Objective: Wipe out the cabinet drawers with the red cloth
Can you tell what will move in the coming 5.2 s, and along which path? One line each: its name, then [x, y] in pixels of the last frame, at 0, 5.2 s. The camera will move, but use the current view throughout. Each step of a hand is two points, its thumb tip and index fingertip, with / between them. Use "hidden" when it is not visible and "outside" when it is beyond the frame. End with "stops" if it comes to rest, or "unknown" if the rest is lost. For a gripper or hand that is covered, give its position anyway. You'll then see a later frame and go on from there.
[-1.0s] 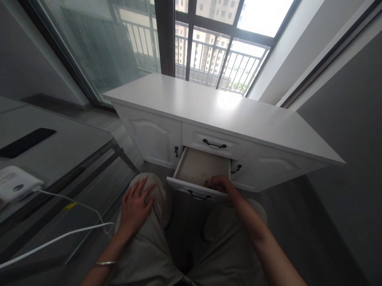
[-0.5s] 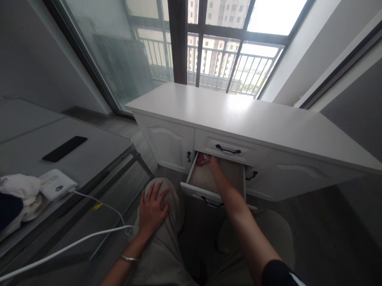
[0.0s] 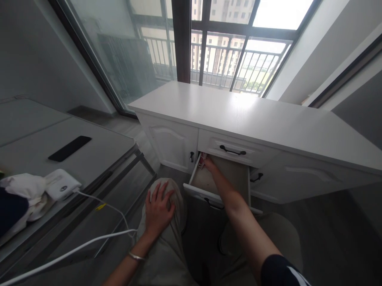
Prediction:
right hand: [199, 161]/[197, 161] [207, 160]/[207, 162]

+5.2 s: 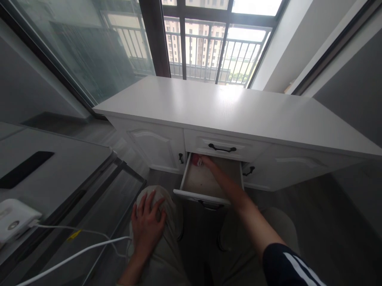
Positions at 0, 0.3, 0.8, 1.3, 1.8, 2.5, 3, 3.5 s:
red cloth: [196, 160] [218, 178] [290, 204] [276, 198] [276, 200] [272, 197] stops
white drawer with black handle: [211, 184] [211, 184] [211, 184] [211, 184] [211, 184] [212, 177] [213, 167] [215, 165]
left hand: [162, 209]/[164, 199] [162, 209]/[164, 200] [163, 209]/[164, 200] [171, 212]/[170, 201] [217, 212]/[215, 208] [220, 197]/[215, 198] [221, 173]/[216, 176] [224, 170]/[220, 171]
right hand: [197, 161]/[197, 163] [224, 172]/[224, 170] [298, 215]/[301, 207] [289, 210]/[291, 204] [288, 211]/[289, 204] [286, 210]/[286, 203] stops

